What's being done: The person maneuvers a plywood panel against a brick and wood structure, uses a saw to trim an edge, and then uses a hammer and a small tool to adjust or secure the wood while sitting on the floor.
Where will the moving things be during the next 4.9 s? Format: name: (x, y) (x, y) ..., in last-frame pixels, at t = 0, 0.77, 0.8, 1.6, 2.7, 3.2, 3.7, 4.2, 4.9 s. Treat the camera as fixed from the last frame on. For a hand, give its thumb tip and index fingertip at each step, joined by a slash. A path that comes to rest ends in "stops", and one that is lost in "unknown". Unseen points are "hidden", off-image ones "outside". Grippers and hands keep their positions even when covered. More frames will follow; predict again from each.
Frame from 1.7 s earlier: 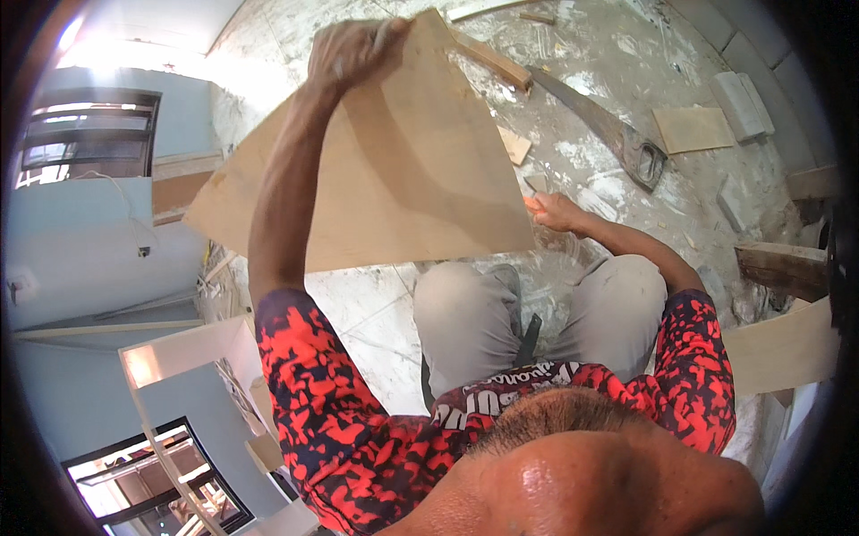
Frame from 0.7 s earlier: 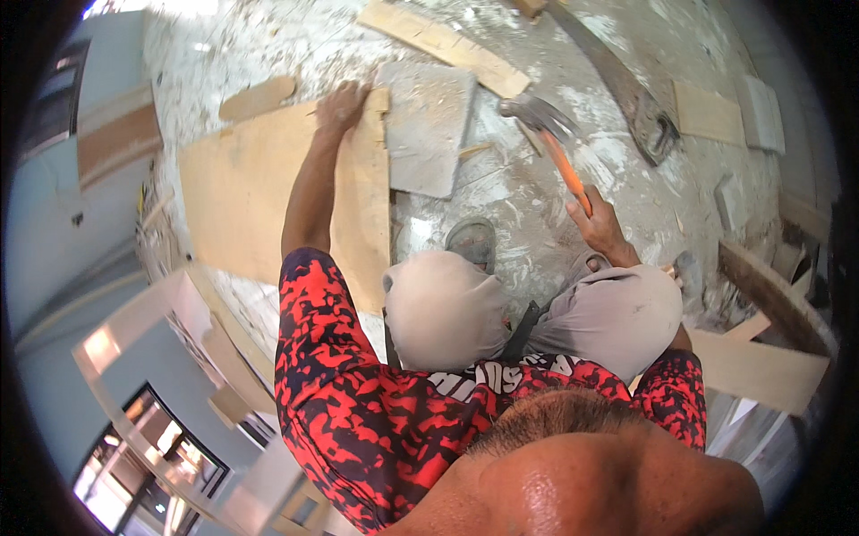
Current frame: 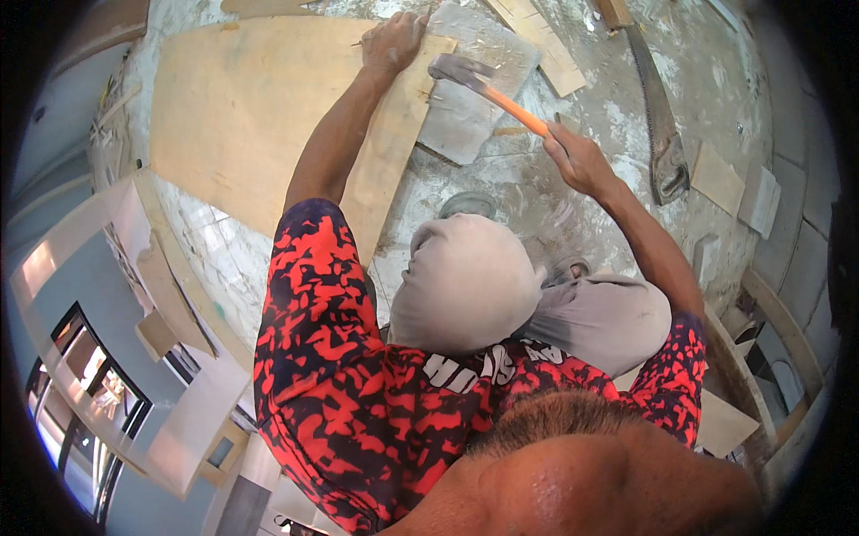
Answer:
large plywood panel: (282, 118) (281, 116) (282, 118) (284, 113) (286, 96) (335, 148) (359, 99) (473, 81) (525, 142)
orange-handled claw hammer: (503, 102) (504, 97) (504, 98) (550, 126) hidden (573, 196) (573, 196) (573, 196) hidden
left hand: (426, 20)/(413, 23) (430, 21)/(415, 26) (430, 21)/(415, 26) (434, 18)/(419, 27) outside (166, 96)/(252, 70) outside (288, 73)/(324, 74) (360, 117)/(378, 130)
right hand: (550, 144)/(545, 124) (546, 140)/(542, 122) (549, 141)/(545, 121) (577, 159)/(567, 171) (381, 69)/(381, 55) (404, 178)/(436, 143) (499, 126)/(507, 82) (654, 203)/(658, 180) (678, 210)/(684, 191)

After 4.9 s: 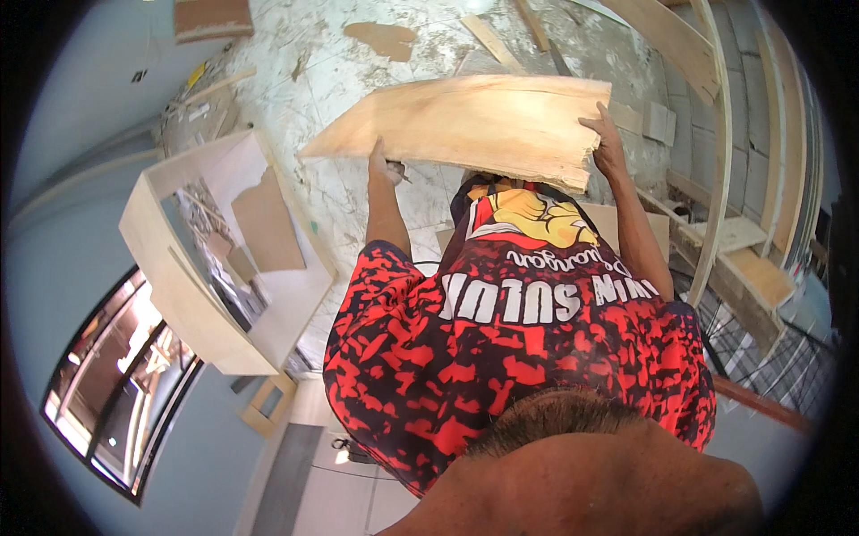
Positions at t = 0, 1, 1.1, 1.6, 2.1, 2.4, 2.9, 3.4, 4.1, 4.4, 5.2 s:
large plywood panel: (476, 125) outside outside outside (698, 21) (682, 29) (694, 64) (704, 61) (726, 67) (706, 52) (665, 60)
left hand: (378, 135)/(390, 143) (349, 56)/(371, 57) (341, 45)/(364, 44) outside outside (628, 19)/(632, 27) (645, 60)/(648, 76) (659, 63)/(660, 78) (648, 46)/(649, 60) (637, 49)/(638, 62) (587, 65)/(588, 78)
right hand: (589, 133)/(584, 117) (667, 155)/(665, 129) (669, 154)/(668, 128) (685, 183)/(696, 175) (696, 230)/(703, 237) (692, 266)/(695, 283) (721, 310)/(716, 328) (741, 315)/(742, 329) (762, 303)/(766, 323) (761, 302)/(762, 316) (707, 303)/(714, 306)

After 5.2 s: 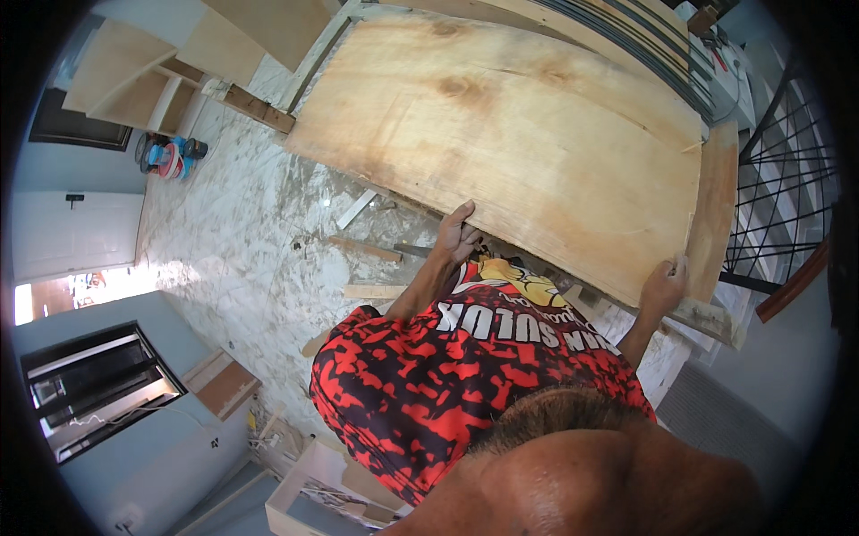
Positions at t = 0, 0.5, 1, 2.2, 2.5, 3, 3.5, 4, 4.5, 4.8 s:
large plywood panel: (507, 141) (539, 143) (558, 158) (514, 147) (513, 154) (519, 161) (526, 173) (523, 170) (507, 156) (474, 170)
thin metal nail: hidden hidden hidden hidden hidden hidden hidden (555, 106) (556, 117) (485, 83)
left hand: (468, 200)/(476, 207) (458, 190)/(465, 197) (441, 178)/(445, 191) (452, 206)/(450, 225) (452, 214)/(442, 239) (524, 132)/(515, 132) (595, 107)/(591, 97) (604, 117)/(598, 109) (601, 125)/(598, 113) (609, 130)/(610, 119)
right hand: (672, 260)/(681, 253) (640, 254)/(656, 245) (643, 289)/(640, 285) (603, 291)/(598, 294) (598, 295)/(598, 297) (596, 293)/(593, 292) (596, 332)/(598, 329) (601, 350)/(603, 348) (631, 270)/(632, 279) (662, 163)/(674, 161)

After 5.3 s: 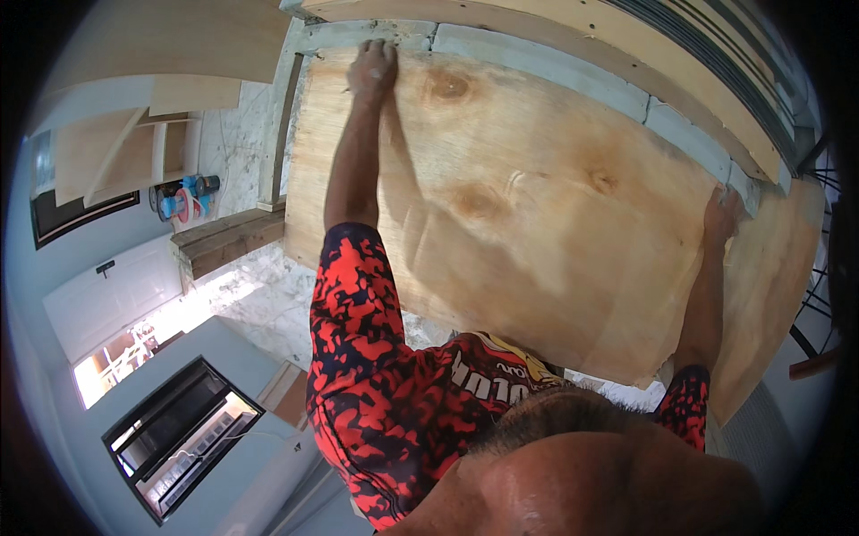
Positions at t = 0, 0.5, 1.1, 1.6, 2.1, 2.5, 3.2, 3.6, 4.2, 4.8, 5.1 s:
large plywood panel: (510, 214) (506, 208) (510, 207) (548, 196) (593, 195) (594, 203) (553, 189) (590, 190) (577, 189) (534, 188) (519, 188)
thin metal nail: (348, 90) (342, 94) (344, 95) (429, 83) (540, 83) (537, 90) (534, 92) (537, 85) (531, 87) (530, 86) (540, 87)
left hand: (400, 45)/(394, 43) (383, 47)/(379, 51) (384, 51)/(381, 46) (494, 51)/(489, 41) (604, 87)/(596, 75) (596, 81)/(590, 72) (587, 79)/(582, 77) (592, 73)/(582, 68) (586, 71)/(577, 68) (588, 71)/(578, 68) (593, 75)/(587, 70)
right hand: (718, 188)/(733, 189) (724, 188)/(737, 191) (728, 195)/(739, 196) (730, 178)/(740, 177) (732, 181)/(739, 171) (734, 182)/(740, 175) (737, 186)/(736, 186) (741, 184)/(740, 185) (740, 156)/(744, 154) (621, 52)/(618, 66) (610, 57)/(614, 60)

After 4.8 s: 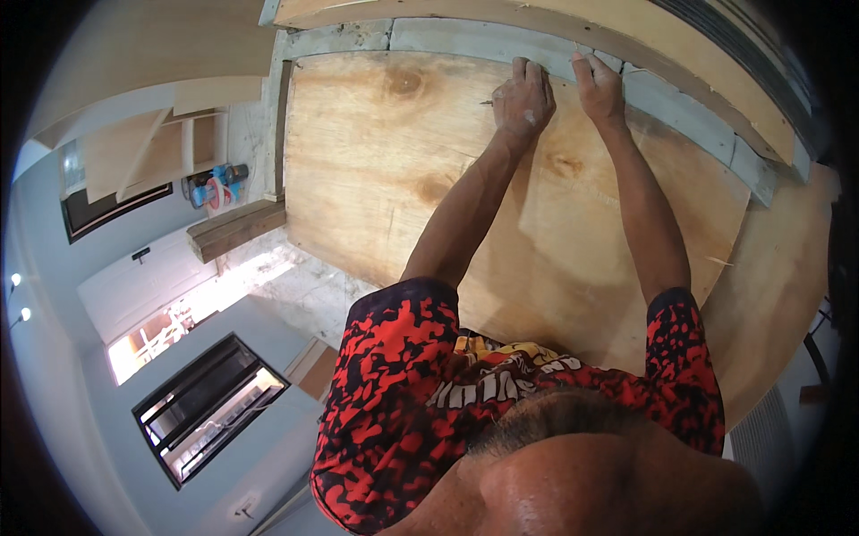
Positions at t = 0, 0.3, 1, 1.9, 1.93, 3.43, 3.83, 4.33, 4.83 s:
large plywood panel: (490, 201) (480, 198) (452, 186) (441, 178) (440, 179) (454, 181) (472, 175) (476, 180) (479, 178)
thin metal nail: (486, 102) (501, 98) (381, 91) hidden hidden hidden hidden hidden hidden
left hand: (545, 79)/(537, 77) (553, 83)/(548, 77) (414, 56)/(409, 56) (314, 59)/(316, 56) (313, 60)/(315, 57) (313, 67)/(306, 67) (301, 59)/(295, 64) (299, 62)/(291, 67) (303, 64)/(301, 64)
right hand: (578, 56)/(581, 69) (570, 61)/(577, 62) (575, 77)/(579, 73) (571, 78)/(577, 74) (570, 78)/(576, 73) (563, 82)/(566, 75) (559, 79)/(566, 75) stops

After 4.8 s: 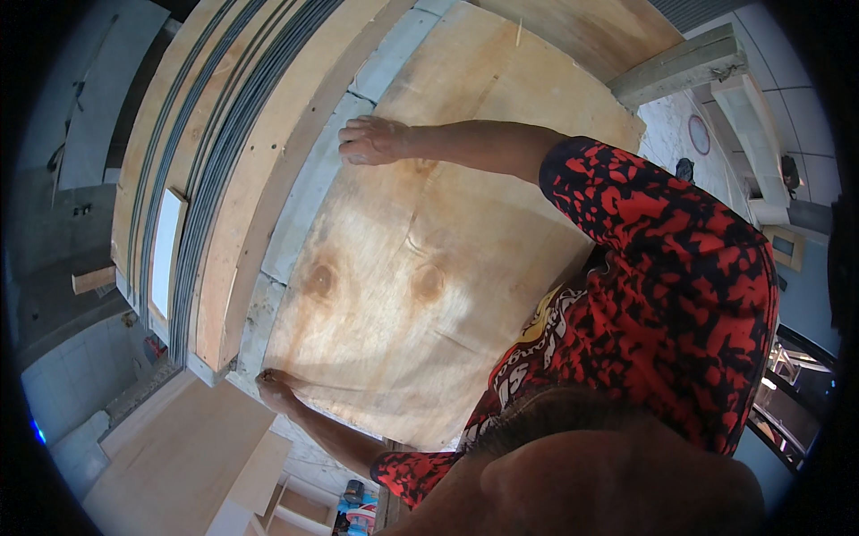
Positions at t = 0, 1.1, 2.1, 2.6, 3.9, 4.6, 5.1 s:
large plywood panel: (429, 255) (432, 256) (414, 267) (419, 257) (433, 255) stops
thin metal nail: hidden (266, 371) hidden hidden (514, 264) hidden hidden
left hand: (269, 372)/(268, 376) (253, 367)/(257, 379) (271, 373)/(269, 371) (272, 366)/(271, 364) (472, 269)/(466, 259) (554, 274)/(557, 271) (567, 302)/(567, 296)
right hand: (352, 161)/(353, 154) (353, 160)/(353, 154) (341, 142)/(339, 136) (349, 130)/(343, 125) (525, 268)/(521, 268) (575, 234)/(565, 234) (578, 275)/(569, 277)

